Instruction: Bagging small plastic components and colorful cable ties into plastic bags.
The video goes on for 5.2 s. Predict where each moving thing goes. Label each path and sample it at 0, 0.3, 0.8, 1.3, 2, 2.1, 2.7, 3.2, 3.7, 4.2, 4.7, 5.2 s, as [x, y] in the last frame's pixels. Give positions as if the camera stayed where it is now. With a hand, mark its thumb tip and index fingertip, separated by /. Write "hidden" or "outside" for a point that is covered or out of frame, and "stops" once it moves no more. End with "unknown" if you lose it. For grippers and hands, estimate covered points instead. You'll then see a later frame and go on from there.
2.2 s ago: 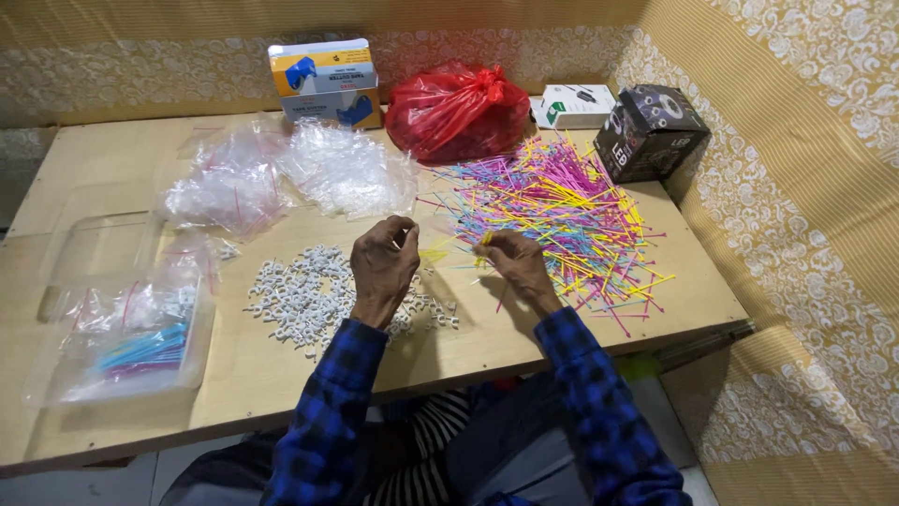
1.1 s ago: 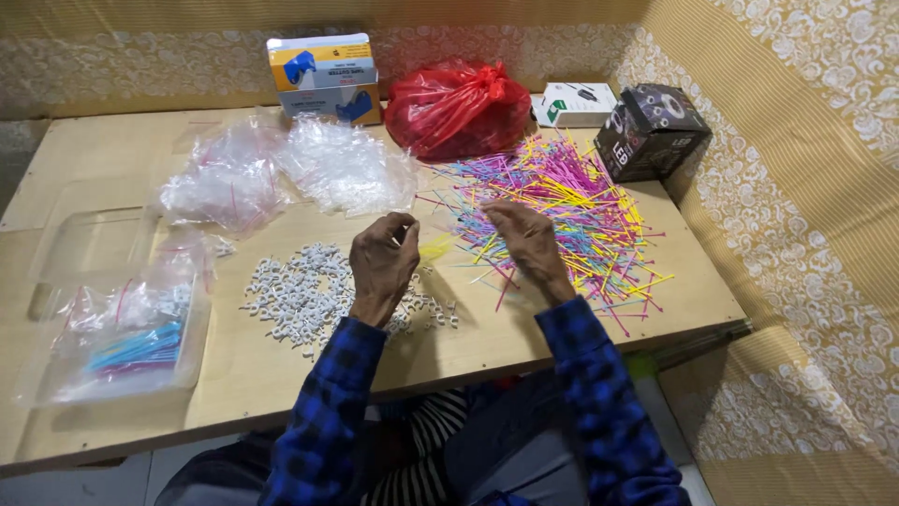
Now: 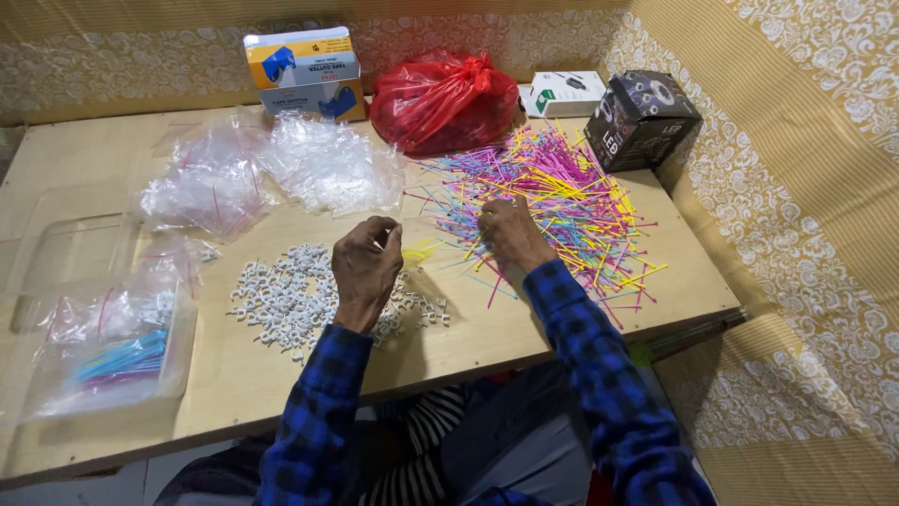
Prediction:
clear zip bag with yellow cable ties: [414, 253] [413, 253] [417, 251] [416, 251] [417, 251] [417, 252] [419, 255] [420, 254] [419, 253] [407, 252] [391, 256] [409, 255]
left hand: [396, 229]/[398, 228] [395, 228]/[396, 228] [399, 229]/[399, 229] [399, 228]/[399, 228] [399, 229]/[400, 229] [399, 229]/[400, 228] [400, 232]/[401, 231] [401, 231]/[402, 231] [400, 229]/[402, 228] [390, 226]/[393, 224] [374, 230]/[377, 229] [390, 228]/[393, 227]
right hand: [486, 240]/[487, 223] [496, 219]/[494, 216] [508, 212]/[505, 211] [508, 233]/[503, 237] [507, 226]/[500, 220] [503, 227]/[498, 222] [504, 230]/[502, 226] [501, 234]/[500, 226] [486, 220]/[481, 211] [475, 222]/[459, 209] [492, 214]/[498, 208] [503, 212]/[498, 212]

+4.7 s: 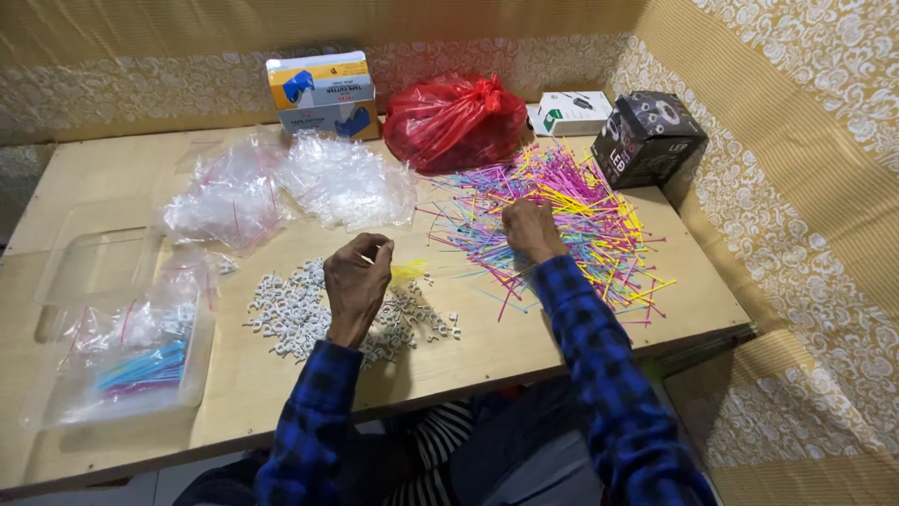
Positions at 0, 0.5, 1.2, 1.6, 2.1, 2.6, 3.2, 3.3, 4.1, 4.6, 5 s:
clear zip bag with yellow cable ties: [406, 271] [424, 271] [423, 271] [429, 271] [429, 271] [426, 272] [436, 273] [436, 274] [432, 273] [429, 270] [428, 263]
small bunch of yellow cable ties: hidden hidden hidden [531, 211] [525, 198] [515, 216] [538, 215] [542, 223] [534, 249] [530, 242] [527, 236]
left hand: [390, 245]/[393, 244] [406, 244]/[409, 243] [405, 247]/[408, 246] [410, 245]/[413, 244] [410, 246]/[413, 246] [409, 247]/[412, 246] [418, 246]/[421, 245] [419, 246]/[422, 245] [416, 246]/[417, 246] [414, 243]/[416, 242] [412, 235]/[413, 232]
right hand: [503, 230]/[509, 224] [515, 228]/[510, 228] [511, 228]/[516, 223] [534, 219]/[525, 207] [527, 211]/[517, 190] [513, 221]/[506, 210] [527, 229]/[524, 209] [531, 229]/[528, 213] [541, 242]/[518, 232] [519, 268]/[518, 267] [533, 243]/[524, 234]

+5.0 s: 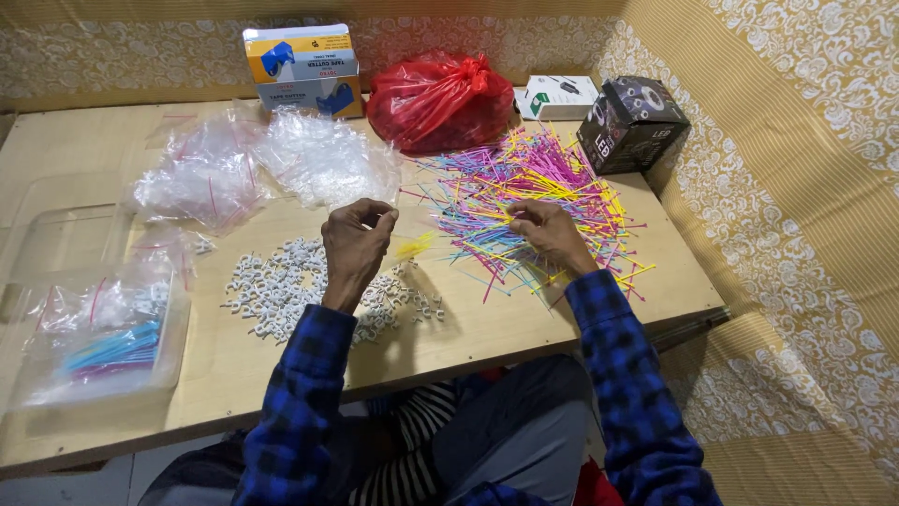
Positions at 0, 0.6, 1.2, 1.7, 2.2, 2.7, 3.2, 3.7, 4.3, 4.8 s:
clear zip bag with yellow cable ties: [409, 245] [415, 243] [410, 245] [392, 205] [394, 212] [387, 215] [385, 215] [387, 220] [379, 212] [388, 204]
small bunch of yellow cable ties: [508, 219] [499, 181] hidden hidden hidden hidden hidden hidden hidden hidden
left hand: [393, 216]/[394, 213] [402, 214]/[403, 211] [395, 212]/[396, 208] [383, 211]/[367, 197] [367, 201]/[371, 202] [357, 197]/[367, 198] [354, 194]/[366, 196] [355, 195]/[366, 198] [329, 185]/[348, 187] [372, 201]/[364, 190]
right hand: [515, 226]/[506, 217] [477, 198]/[483, 187] [422, 256]/[420, 232] [418, 197]/[422, 195] [401, 218]/[407, 193] [395, 235]/[395, 198] [388, 235]/[383, 215] [390, 239]/[386, 229] [402, 207]/[412, 161] [407, 194]/[416, 159]

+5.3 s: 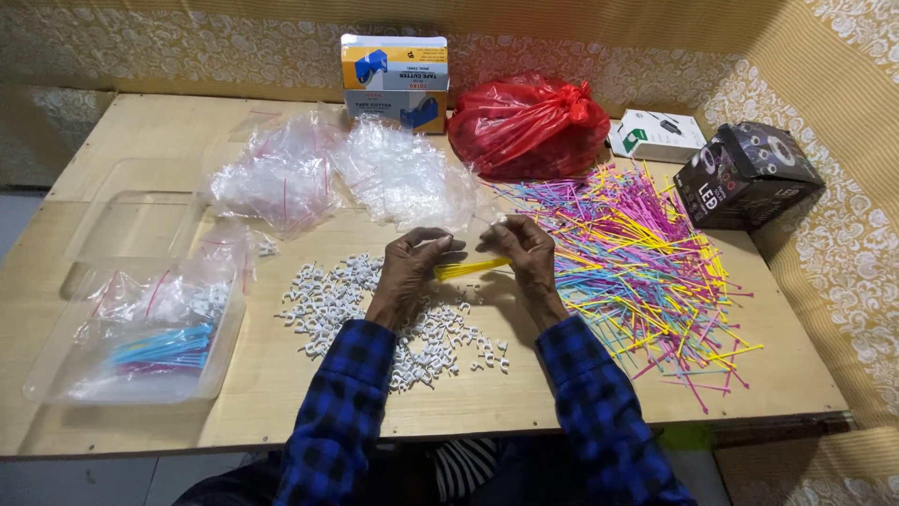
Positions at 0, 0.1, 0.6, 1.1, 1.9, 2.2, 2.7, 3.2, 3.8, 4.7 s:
clear zip bag with yellow cable ties: [471, 256] [473, 257] [480, 266] [465, 240] [469, 244] [464, 244] [455, 244] [451, 242] [446, 240] [316, 246]
left hand: [455, 239]/[451, 234] [457, 241]/[454, 237] [461, 246]/[459, 241] [436, 225]/[434, 224] [445, 228]/[441, 224] [443, 224]/[439, 221] [433, 219]/[431, 218] [419, 216]/[417, 219] [411, 220]/[407, 219] [235, 289]/[229, 290]
right hand: [493, 227]/[492, 223] [504, 223]/[504, 213] [515, 213]/[514, 201] [479, 235]/[478, 236] [485, 231]/[485, 218] [472, 243]/[476, 217] [464, 257]/[464, 225] [474, 253]/[472, 226] [479, 254]/[479, 237] [337, 240]/[343, 228]

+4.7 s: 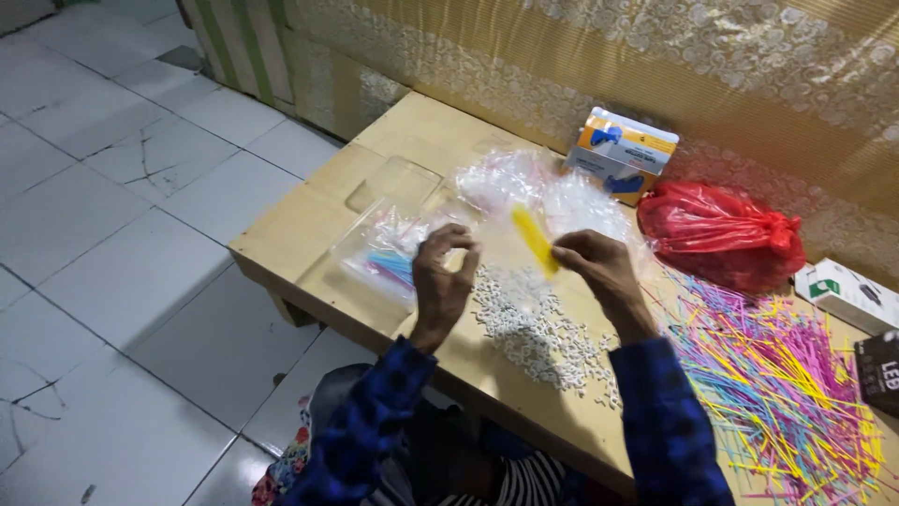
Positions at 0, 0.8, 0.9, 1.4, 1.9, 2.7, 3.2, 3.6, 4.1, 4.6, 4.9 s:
clear zip bag with yellow cable ties: [517, 246] [391, 254] [391, 253] [392, 254] [394, 258] [398, 251] stops
left hand: [478, 248]/[474, 246] [353, 263]/[350, 263] [354, 263]/[348, 257] [367, 250]/[368, 245] [362, 256]/[365, 253] [510, 284]/[510, 278] [509, 260]/[511, 233] [499, 260]/[505, 234] [501, 250]/[503, 233] stops
right hand: [552, 248]/[556, 241] [423, 246]/[415, 242] [423, 247]/[415, 243] [406, 275]/[408, 273] [402, 288]/[406, 286] [524, 291]/[523, 291] [521, 255]/[527, 229] [520, 241]/[522, 196] [520, 242]/[518, 229] [527, 249]/[529, 240] [535, 245]/[542, 234]

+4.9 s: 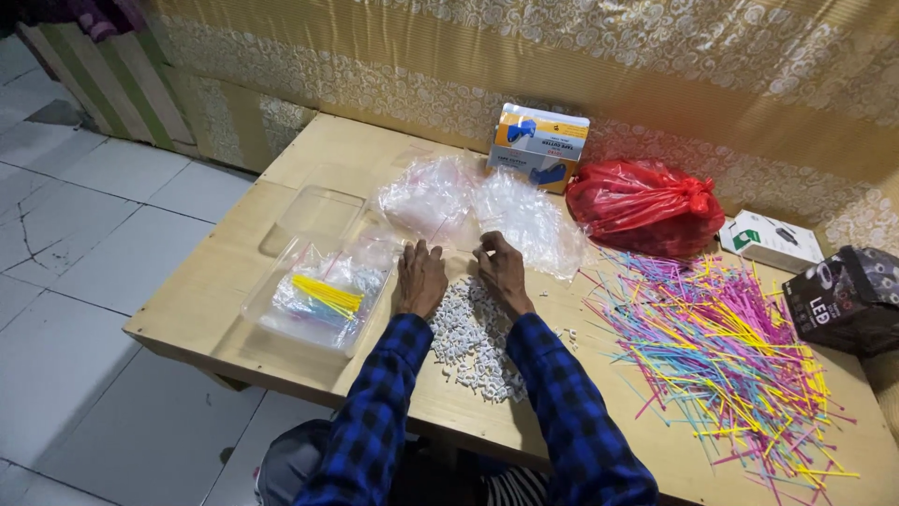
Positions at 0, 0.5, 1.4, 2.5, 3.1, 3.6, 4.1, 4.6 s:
empty clear zip bag: [465, 249] [469, 257] [477, 250] [502, 253] stops
left hand: [443, 265]/[439, 252] [452, 249]/[449, 245] [460, 228]/[457, 226] [501, 253]/[501, 247] [487, 253]/[496, 251] [503, 265]/[499, 263] [503, 261]/[495, 262] [495, 251]/[488, 250]
right hand: [475, 252]/[481, 239] [485, 255]/[483, 256] [491, 258]/[492, 253] [501, 247]/[500, 247] [506, 259]/[495, 252] [510, 266]/[505, 254] [504, 266]/[502, 253] [508, 259]/[509, 252]

